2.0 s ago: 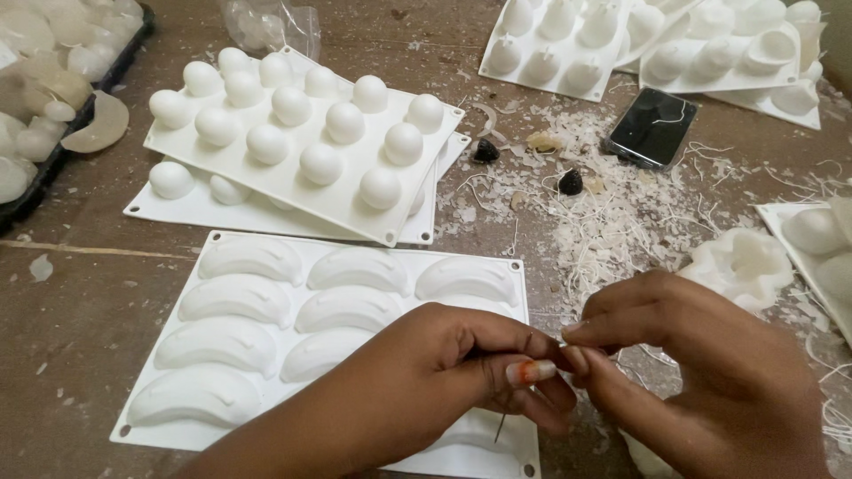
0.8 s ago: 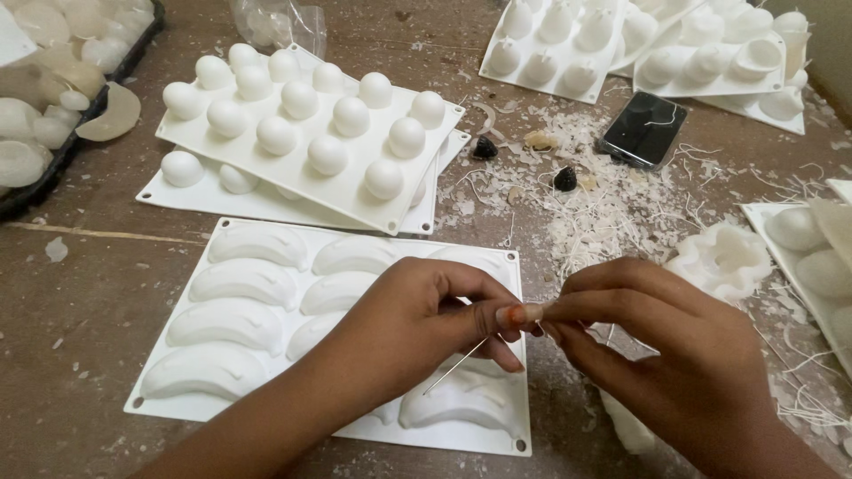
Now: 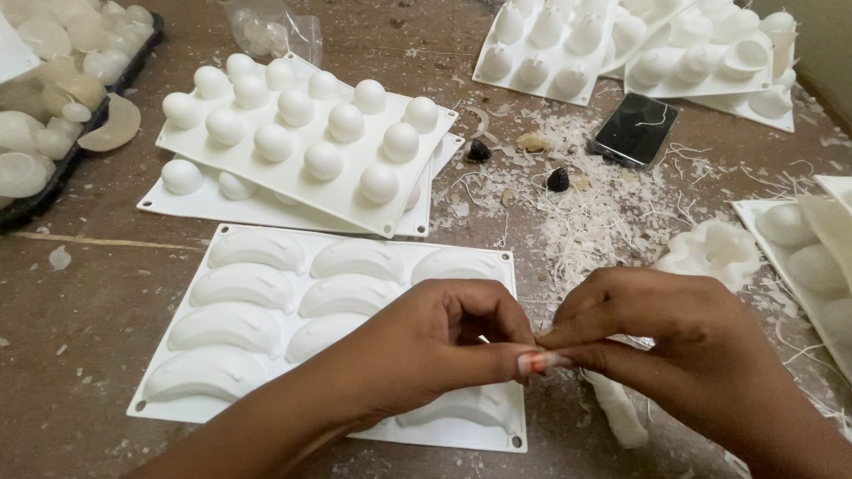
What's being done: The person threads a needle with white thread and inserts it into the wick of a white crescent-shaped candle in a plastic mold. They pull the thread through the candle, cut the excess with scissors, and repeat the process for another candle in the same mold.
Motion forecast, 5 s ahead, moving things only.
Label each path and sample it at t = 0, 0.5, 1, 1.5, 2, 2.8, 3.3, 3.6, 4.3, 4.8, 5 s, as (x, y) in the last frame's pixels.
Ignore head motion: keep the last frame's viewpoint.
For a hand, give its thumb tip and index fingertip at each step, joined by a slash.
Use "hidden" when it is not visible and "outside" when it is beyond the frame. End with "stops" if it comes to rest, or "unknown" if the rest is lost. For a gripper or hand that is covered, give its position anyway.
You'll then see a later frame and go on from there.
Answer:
long metal needle: (464, 383) (462, 402) (474, 373) (510, 367) (510, 366) (512, 367) (509, 365) (509, 365) (499, 369) (486, 383) (480, 380)
strand of white thread: (540, 355) (543, 372) (555, 353) (560, 325) (548, 319) (547, 321) (544, 320) (541, 320) (540, 326) (558, 340) (555, 340)
left hand: (530, 365)/(521, 362) (538, 392)/(515, 382) (515, 370)/(522, 356) (523, 343)/(476, 334) (531, 349)/(469, 336) (530, 345)/(474, 337) (527, 346)/(474, 338) (525, 344)/(472, 337) (517, 345)/(474, 343) (502, 361)/(473, 367) (487, 360)/(467, 367)
right hand: (562, 362)/(552, 346) (566, 378)/(559, 371) (571, 365)/(573, 353) (571, 349)/(582, 345) (559, 345)/(583, 337) (556, 348)/(574, 336) (553, 348)/(574, 338) (554, 349)/(566, 337) (549, 343)/(541, 326) (580, 310)/(581, 314) (585, 315)/(586, 318)

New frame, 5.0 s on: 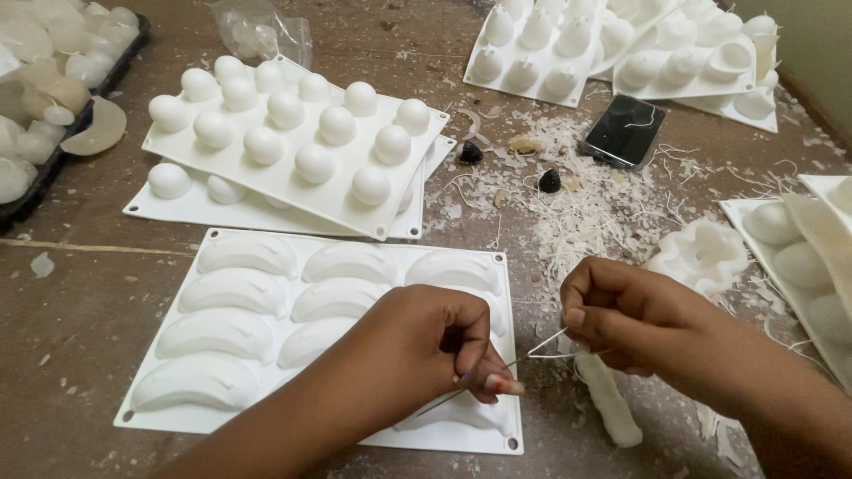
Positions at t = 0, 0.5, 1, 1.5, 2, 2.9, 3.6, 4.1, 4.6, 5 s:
white crescent silicone mold: (329, 333) (329, 333) (329, 333) (329, 333) (329, 333) (329, 333) (329, 333) (344, 340) (348, 330) (335, 323)
long metal needle: (473, 385) (476, 370) (482, 358) (478, 349) (497, 326) (496, 369) (497, 340) (502, 336) (502, 332) (478, 323)
strand of white thread: (547, 342) (547, 336) (551, 339) (496, 342) (537, 299) hidden (535, 332) (541, 334) (534, 321) hidden
left hand: (480, 365)/(460, 372) (462, 366)/(447, 375) (453, 353)/(435, 370) (455, 348)/(449, 356) (453, 364)/(444, 323) (455, 405)/(449, 363) outside/(421, 434) outside/(476, 446) (405, 442)/(447, 386) (411, 415)/(439, 390)
right hand: (576, 317)/(577, 320) (579, 317)/(584, 324) (594, 330)/(598, 337) (515, 351)/(505, 333) (551, 307)/(543, 305) (520, 379)/(520, 356) (535, 313)/(524, 310) (539, 305)/(527, 302) (537, 291)/(523, 291) (495, 268)/(496, 288)

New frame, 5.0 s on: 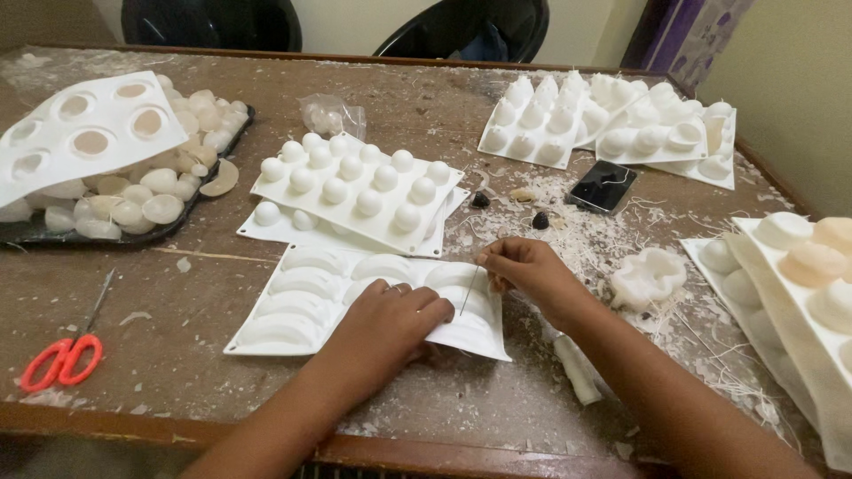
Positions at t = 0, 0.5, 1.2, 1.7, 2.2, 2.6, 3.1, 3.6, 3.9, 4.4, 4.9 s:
white crescent silicone mold: (375, 302) (381, 277) (379, 277) (381, 278) (379, 278) (378, 279) (378, 279) (379, 277) (377, 277) (377, 278) (381, 294)
spool of white thread: (578, 370) (578, 370) (578, 370) (578, 370) (578, 370) (578, 370) (578, 370) (549, 389) (537, 403) (533, 397) (530, 385)
strand of white thread: hidden hidden hidden hidden (462, 344) (462, 344) (462, 337) (587, 299) (608, 307) (619, 303) (616, 305)
left hand: (424, 335)/(441, 316) (443, 260)/(450, 250) (439, 255)/(437, 238) (435, 257)/(436, 241) (432, 257)/(434, 242) (435, 257)/(437, 241) (432, 261)/(438, 241) (433, 259)/(433, 234) (434, 259)/(433, 235) (435, 262)/(434, 238) (431, 316)/(446, 290)
right hand: (483, 257)/(485, 272) (480, 244)/(473, 252) (530, 241)/(532, 227) (484, 300)/(461, 289) (522, 460)/(505, 445) (553, 314)/(551, 301) (527, 275)/(533, 285) (603, 254)/(611, 263) (629, 263)/(635, 271) (641, 265)/(646, 271) (642, 262)/(642, 268)

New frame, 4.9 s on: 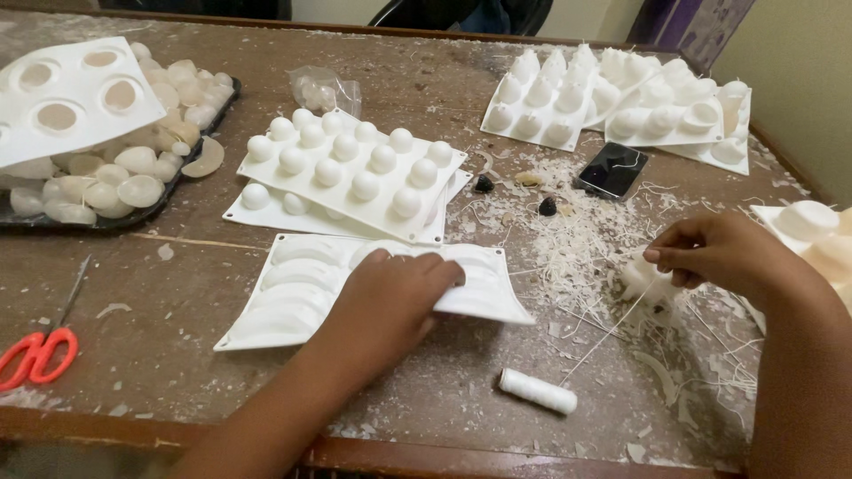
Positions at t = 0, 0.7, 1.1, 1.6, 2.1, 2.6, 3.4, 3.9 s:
white crescent silicone mold: (379, 289) (381, 310) stops
red-handled scissors: (52, 331) (77, 289) (77, 317) (138, 316) (541, 300) (597, 353) (693, 354) (590, 358)
strand of white thread: (635, 303) (643, 314) (643, 318) (629, 306) hidden hidden (568, 301) (503, 257)
left hand: (436, 317)/(453, 288) (137, 320)/(97, 314) (87, 323)/(61, 337) (151, 294)/(122, 304) (539, 269)/(531, 265) (563, 324)/(547, 304) (510, 323)/(516, 310) (515, 278)/(522, 257)
right hand: (659, 256)/(658, 261) (650, 262)/(654, 267) (643, 263)/(651, 267) (650, 261)/(649, 260) (591, 294)/(555, 298) (611, 396)/(605, 377) (690, 399)/(681, 365) (608, 417)/(628, 368)

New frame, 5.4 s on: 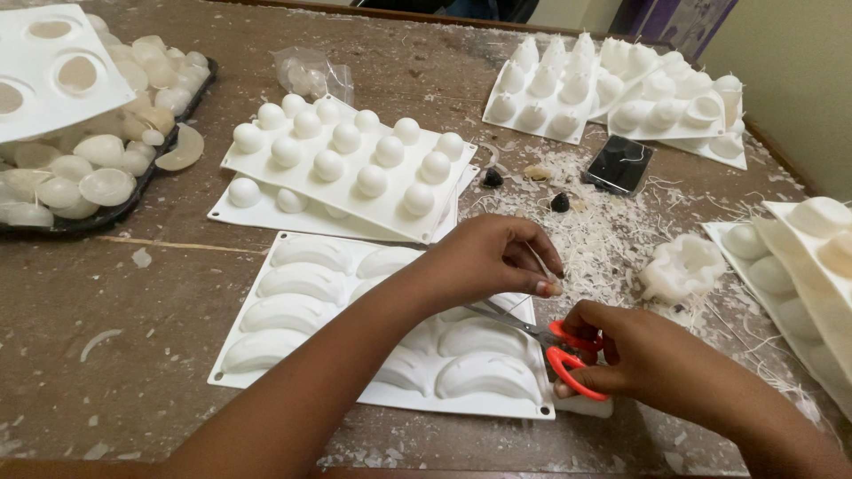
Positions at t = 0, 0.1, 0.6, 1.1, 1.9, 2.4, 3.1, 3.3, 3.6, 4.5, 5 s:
red-handled scissors: (546, 338) (545, 338) (552, 343) (554, 343) (649, 317) (320, 261) hidden hidden hidden hidden hidden
strand of white thread: (535, 286) (534, 287) (534, 289) (533, 289) (604, 344) (607, 349) (610, 355) (622, 311) (580, 281) (577, 306) (588, 319)
left hand: (554, 294)/(552, 273) (552, 295)/(550, 274) (550, 296)/(550, 275) (551, 295)/(549, 276) (555, 302)/(554, 270) (299, 239)/(340, 262) (143, 226)/(143, 230) (236, 178)/(222, 165) (516, 263)/(538, 253) (509, 294)/(517, 289) (515, 286)/(505, 277)
right hand: (555, 374)/(573, 347) (557, 376)/(574, 346) (562, 382)/(577, 346) (567, 372)/(586, 351) (662, 345)/(661, 335) (547, 293)/(535, 280) (599, 318)/(606, 314) (619, 279)/(622, 275) (577, 234)/(568, 223) (557, 297)/(556, 291) (565, 309)/(570, 304)

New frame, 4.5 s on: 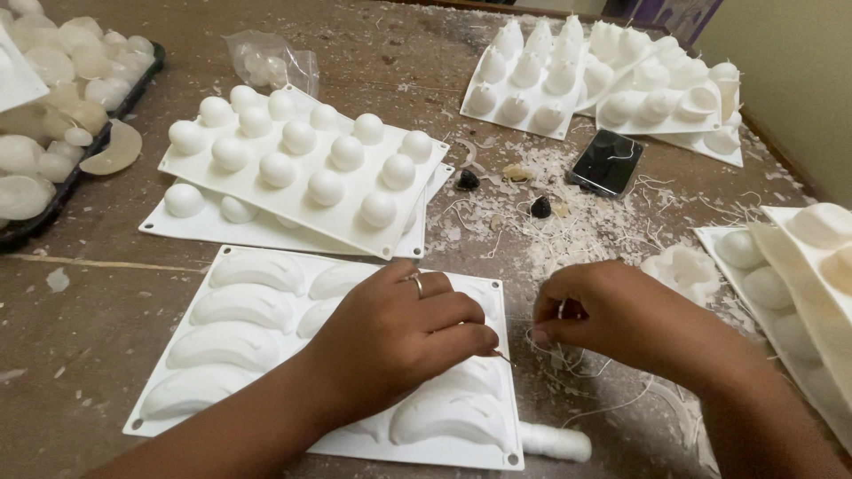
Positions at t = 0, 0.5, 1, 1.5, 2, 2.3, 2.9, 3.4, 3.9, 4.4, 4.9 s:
long metal needle: hidden (487, 331) (465, 329) (465, 344) (464, 361) (467, 349) (463, 350) (458, 339) (446, 329) (457, 339) (463, 341)
strand of white thread: (559, 346) (571, 363) (580, 362) (579, 361) (520, 338) (504, 323) (507, 342) (504, 318) (511, 302) (515, 298) (520, 305)
left hand: (470, 350)/(478, 345) (478, 339)/(466, 327) (481, 319)/(478, 328) (483, 323)/(486, 337) (491, 336)/(500, 348) (484, 324)/(494, 344) (482, 320)/(494, 341) (475, 312)/(489, 332) (465, 299)/(477, 315) (474, 317)/(485, 325) (480, 325)/(487, 332)
right hand: (535, 337)/(536, 326) (545, 350)/(551, 342) (515, 318)/(516, 322) (508, 320)/(506, 325) (507, 313)/(502, 317) (514, 324)/(513, 326) (505, 371)/(477, 303) (510, 337)/(487, 312) (515, 316)/(508, 311) (503, 310)/(516, 307) (499, 315)/(521, 316)

